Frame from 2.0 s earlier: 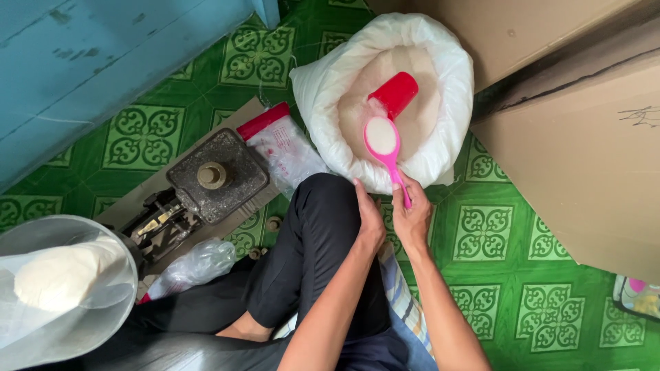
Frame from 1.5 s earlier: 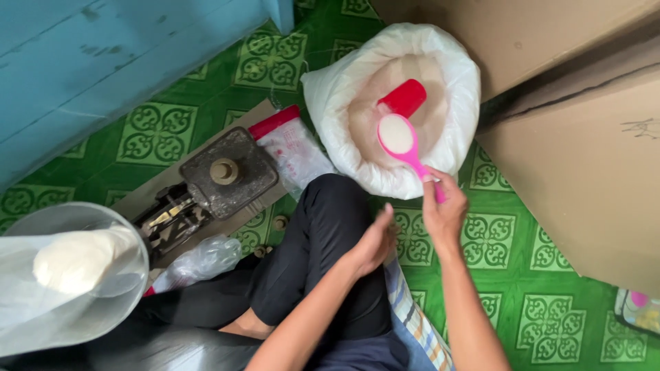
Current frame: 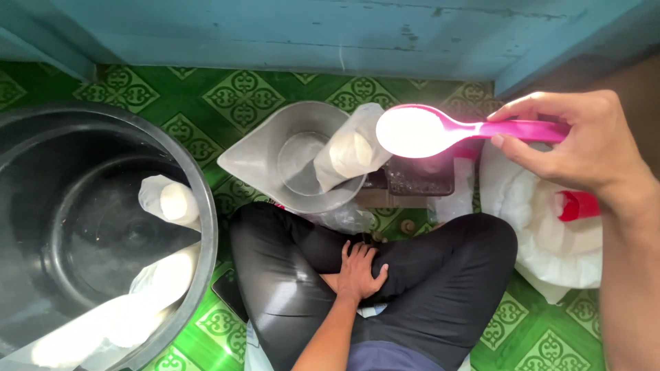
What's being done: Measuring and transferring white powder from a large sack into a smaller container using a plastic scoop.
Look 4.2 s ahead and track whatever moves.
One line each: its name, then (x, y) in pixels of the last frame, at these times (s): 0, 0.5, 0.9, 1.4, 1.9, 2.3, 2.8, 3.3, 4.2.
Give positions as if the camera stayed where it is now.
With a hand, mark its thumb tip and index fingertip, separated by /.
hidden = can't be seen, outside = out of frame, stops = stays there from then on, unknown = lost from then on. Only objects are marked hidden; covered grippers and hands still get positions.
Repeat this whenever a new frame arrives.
pink plastic scoop: (459, 131) (447, 127) (444, 122) (448, 121) (445, 120) stops
right hand: (503, 141)/(500, 118) (492, 130)/(484, 108) (488, 124)/(482, 102) (493, 120)/(485, 97) (490, 119)/(480, 98) (488, 118)/(478, 95) (487, 121)/(479, 98) (488, 118)/(476, 96) (489, 113)/(477, 92)

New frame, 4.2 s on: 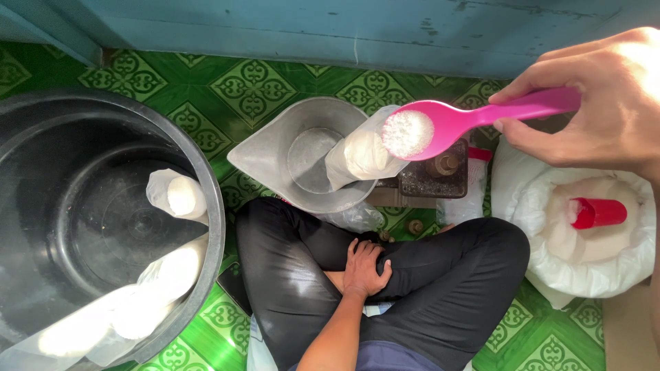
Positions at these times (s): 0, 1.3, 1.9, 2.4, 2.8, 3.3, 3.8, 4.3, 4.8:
pink plastic scoop: (467, 120) (467, 119) (452, 120) (453, 118) (469, 116) (477, 114) (480, 112) (471, 111) (454, 121)
right hand: (516, 118)/(504, 95) (514, 116)/(505, 95) (495, 123)/(484, 100) (492, 117)/(483, 93) (513, 115)/(506, 96) (523, 116)/(516, 95) (524, 116)/(520, 98) (519, 108)/(505, 89) (488, 118)/(476, 112)

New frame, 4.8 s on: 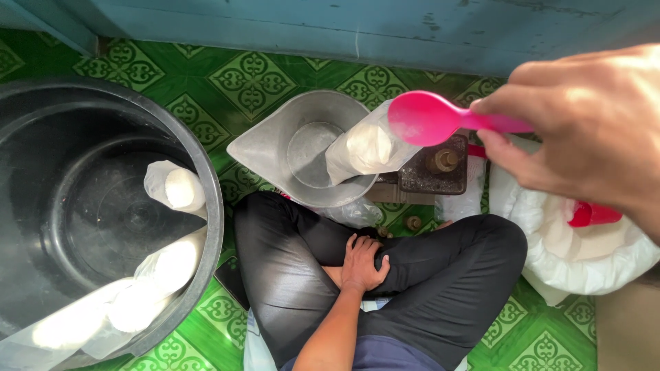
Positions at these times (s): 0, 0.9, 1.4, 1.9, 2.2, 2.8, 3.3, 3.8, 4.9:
pink plastic scoop: (458, 118) (409, 136) (414, 131) (454, 124) (525, 134) outside (609, 305) (569, 277) (589, 294)
left hand: (386, 258)/(379, 248) (384, 256)/(377, 246) (383, 256)/(377, 246) (382, 257)/(376, 247) (380, 256)/(375, 245) (366, 267)/(368, 251) (365, 270)/(368, 253) stops
right hand: (492, 116)/(481, 110) (442, 139)/(438, 119) (439, 138)/(447, 121) (496, 125)/(493, 108) (563, 160)/(574, 124) outside (589, 333)/(613, 320) (543, 300)/(563, 288) (567, 318)/(584, 308)

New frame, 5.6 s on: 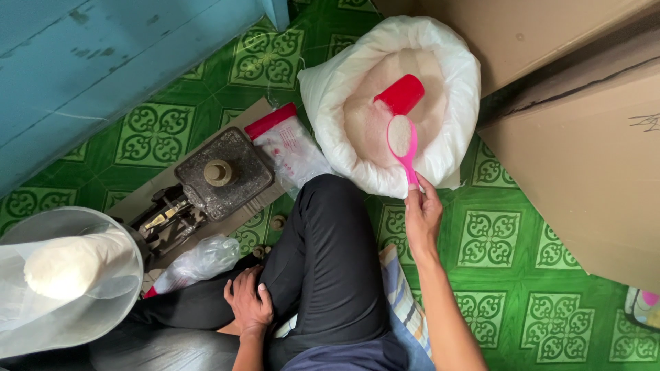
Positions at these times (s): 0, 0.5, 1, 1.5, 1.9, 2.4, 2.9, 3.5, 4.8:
pink plastic scoop: (406, 159) (403, 159) (379, 140) (262, 139) (90, 203) (8, 249) (4, 250) (3, 240) outside
left hand: (265, 286)/(258, 268) (264, 286)/(258, 268) (264, 284)/(257, 267) (262, 283)/(251, 270) (254, 285)/(246, 275) stops
right hand: (411, 189)/(411, 175) (407, 190)/(408, 174) (395, 171)/(397, 155) (300, 161)/(295, 134) (139, 205)/(112, 180) (31, 241)/(12, 214) (14, 238)/outside (22, 237)/outside outside

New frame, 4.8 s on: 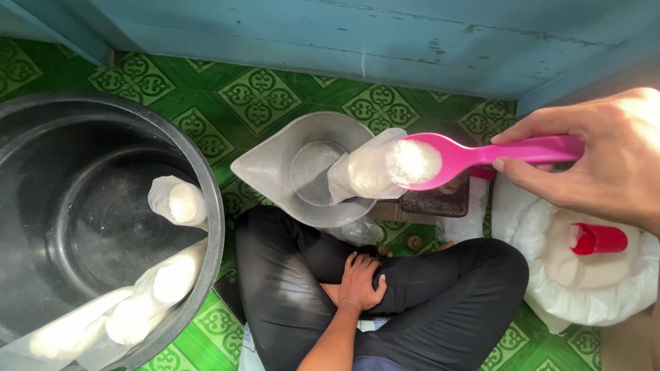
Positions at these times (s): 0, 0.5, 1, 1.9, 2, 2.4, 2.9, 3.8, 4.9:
pink plastic scoop: (471, 157) (474, 154) (478, 151) (464, 150) (457, 150) (446, 151) (449, 152) (415, 161) (551, 218)
right hand: (514, 165)/(504, 142) (513, 166)/(506, 144) (517, 159)/(512, 134) (507, 155)/(495, 134) (493, 154)/(488, 132) (478, 153)/(478, 133) (480, 165)/(482, 153) (436, 171)/(443, 157) (579, 256)/(588, 231)

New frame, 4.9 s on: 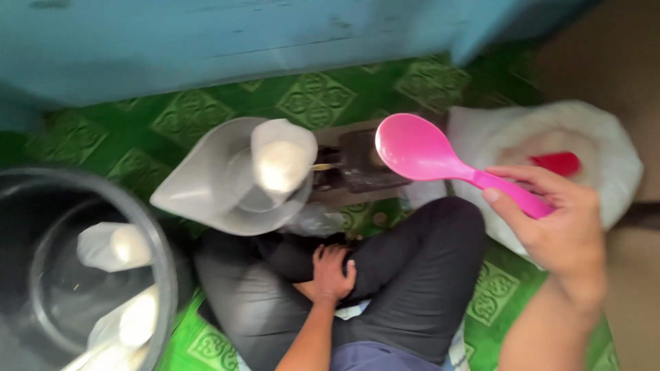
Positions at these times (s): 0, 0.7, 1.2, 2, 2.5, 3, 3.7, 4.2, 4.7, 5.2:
pink plastic scoop: (458, 168) (572, 226) (565, 243) (526, 202) (518, 207) (525, 218) (526, 222) (521, 221) (533, 224) (535, 225)
right hand: (490, 198)/(494, 172) (584, 263)/(592, 250) (559, 274)/(571, 259) (510, 233)/(528, 213) (516, 229)/(522, 209) (523, 245)/(530, 227) (537, 251)/(530, 232) (534, 252)/(525, 233) (527, 253)/(538, 235) (529, 252)/(541, 236)

